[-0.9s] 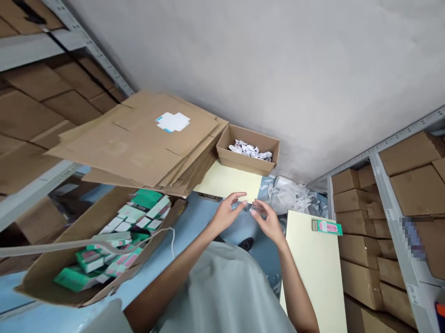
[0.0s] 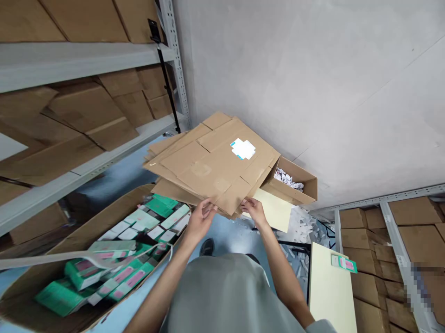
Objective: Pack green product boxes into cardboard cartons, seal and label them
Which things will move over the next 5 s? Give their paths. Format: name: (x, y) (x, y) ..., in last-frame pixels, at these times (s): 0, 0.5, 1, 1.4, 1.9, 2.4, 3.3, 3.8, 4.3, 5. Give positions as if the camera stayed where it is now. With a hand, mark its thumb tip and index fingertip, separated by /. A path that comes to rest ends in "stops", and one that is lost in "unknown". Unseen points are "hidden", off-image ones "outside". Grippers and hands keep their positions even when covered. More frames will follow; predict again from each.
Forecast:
brown cardboard carton with white labels: (219, 165) (216, 163) (285, 172) (326, 246) (365, 308) (376, 331) outside (353, 326) (362, 329) outside
left hand: (217, 205)/(212, 200) (203, 195)/(199, 197) (275, 197)/(269, 194) (334, 235)/(324, 230) (380, 285)/(367, 274) unknown
right hand: (240, 199)/(242, 201) (242, 188)/(249, 194) (307, 234)/(301, 232) outside outside outside outside outside outside outside

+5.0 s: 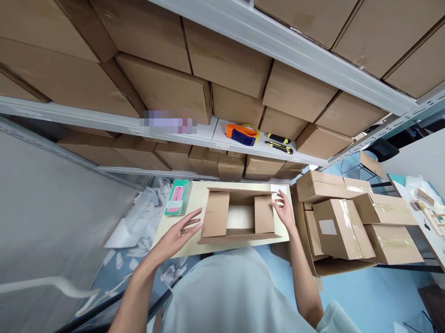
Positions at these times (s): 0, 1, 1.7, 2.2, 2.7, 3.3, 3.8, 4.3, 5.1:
brown cardboard carton with white labels: (239, 216) (241, 209) (247, 209) (235, 206) (222, 207) (226, 204) (237, 205) (238, 206) (220, 210)
left hand: (201, 225)/(203, 210) (220, 205)/(215, 202) (224, 211)/(206, 198) (221, 205)/(210, 190) (213, 206)/(205, 193) (207, 203)/(199, 192) (217, 204)/(205, 194) (221, 206)/(211, 196) (229, 180)/(231, 170)
right hand: (272, 200)/(277, 190) (263, 205)/(265, 204) (266, 202)/(267, 202) (263, 199)/(266, 200) (251, 200)/(255, 201) (248, 198)/(248, 198) (256, 202)/(256, 202) (258, 203)/(259, 203) (250, 187)/(253, 184)

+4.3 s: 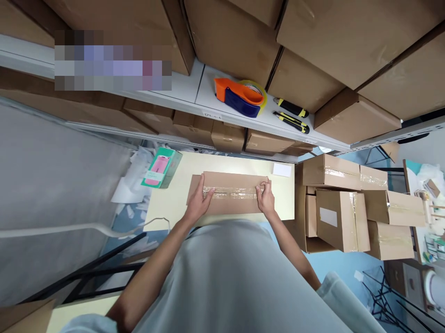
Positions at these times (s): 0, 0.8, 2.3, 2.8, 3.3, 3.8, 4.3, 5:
brown cardboard carton with white labels: (234, 193) (221, 194) (192, 200) stops
orange and blue tape dispenser: (240, 96) (240, 96) (221, 182) (221, 199) (211, 207) (202, 221) (233, 231) (231, 194)
left hand: (214, 188)/(203, 173) (224, 161)/(227, 148) (206, 210)/(212, 203) (207, 219)/(212, 213) (153, 220)/(165, 198) (166, 228)/(179, 226) (148, 222)/(158, 222) (171, 197)/(169, 205)
right hand: (257, 187)/(258, 186) (249, 171)/(253, 167) (213, 207)/(221, 185) (204, 216)/(215, 200) (206, 228)/(217, 210) (211, 235)/(222, 223) (236, 248)/(245, 240) (236, 202)/(248, 200)

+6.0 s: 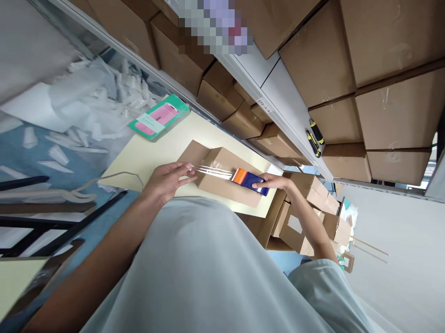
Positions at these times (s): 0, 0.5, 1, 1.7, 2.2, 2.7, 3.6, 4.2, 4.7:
brown cardboard carton with white labels: (227, 176) (227, 176) (234, 179) (247, 182) (249, 183) (247, 184) (239, 181) stops
orange and blue tape dispenser: (250, 181) (253, 184) (253, 187) (256, 190) (275, 200) (284, 206) (277, 206) (277, 199) (297, 155)
left hand: (197, 163)/(189, 167) (202, 163)/(196, 165) (207, 166)/(202, 161) (215, 163)/(215, 170) (216, 163)/(214, 172) (218, 164)/(215, 175) (217, 164)/(215, 175) (222, 167)/(214, 157) (288, 176)/(294, 166)
right hand: (251, 191)/(255, 190) (256, 193)/(257, 192) (255, 195)/(257, 194) (255, 200)/(258, 201) (275, 208)/(274, 209) (286, 213)/(284, 215) (273, 211)/(277, 213) (273, 202)/(275, 201) (293, 167)/(293, 161)

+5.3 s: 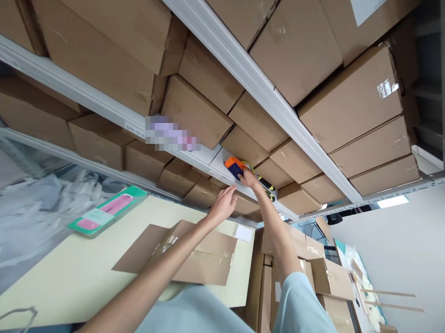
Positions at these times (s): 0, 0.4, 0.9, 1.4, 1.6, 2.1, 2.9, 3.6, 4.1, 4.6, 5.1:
brown cardboard carton with white labels: (191, 254) (191, 254) (203, 255) (198, 256) (199, 256) (204, 255) (201, 258) (202, 246) (198, 244) (197, 242) (207, 237)
left hand: (235, 196)/(238, 186) (185, 227)/(182, 212) (207, 250)/(181, 228) (181, 245)/(172, 241) (182, 244)/(166, 232) (213, 237)/(206, 220) (173, 223)/(185, 236) (147, 242)/(158, 247) unknown
right hand: (239, 175)/(241, 170) (244, 208)/(251, 195) (217, 254)/(240, 247) (233, 251)/(230, 249) (234, 251)/(237, 249) (213, 238)/(224, 227) (244, 243)/(226, 243) (241, 255)/(229, 248) (244, 239)/(231, 239) unknown

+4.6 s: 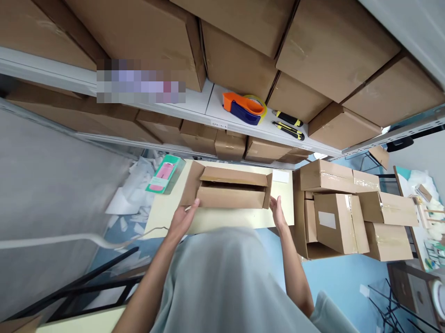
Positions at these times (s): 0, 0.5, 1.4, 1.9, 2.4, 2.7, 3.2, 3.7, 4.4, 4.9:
brown cardboard carton with white labels: (231, 188) (232, 186) (230, 196) (229, 192) (225, 200) (187, 248) outside outside outside outside
left hand: (198, 198)/(194, 193) (200, 182)/(202, 176) (201, 218)/(201, 197) (187, 199)/(176, 185) (174, 221)/(169, 209) (116, 318)/(105, 306) outside outside unknown

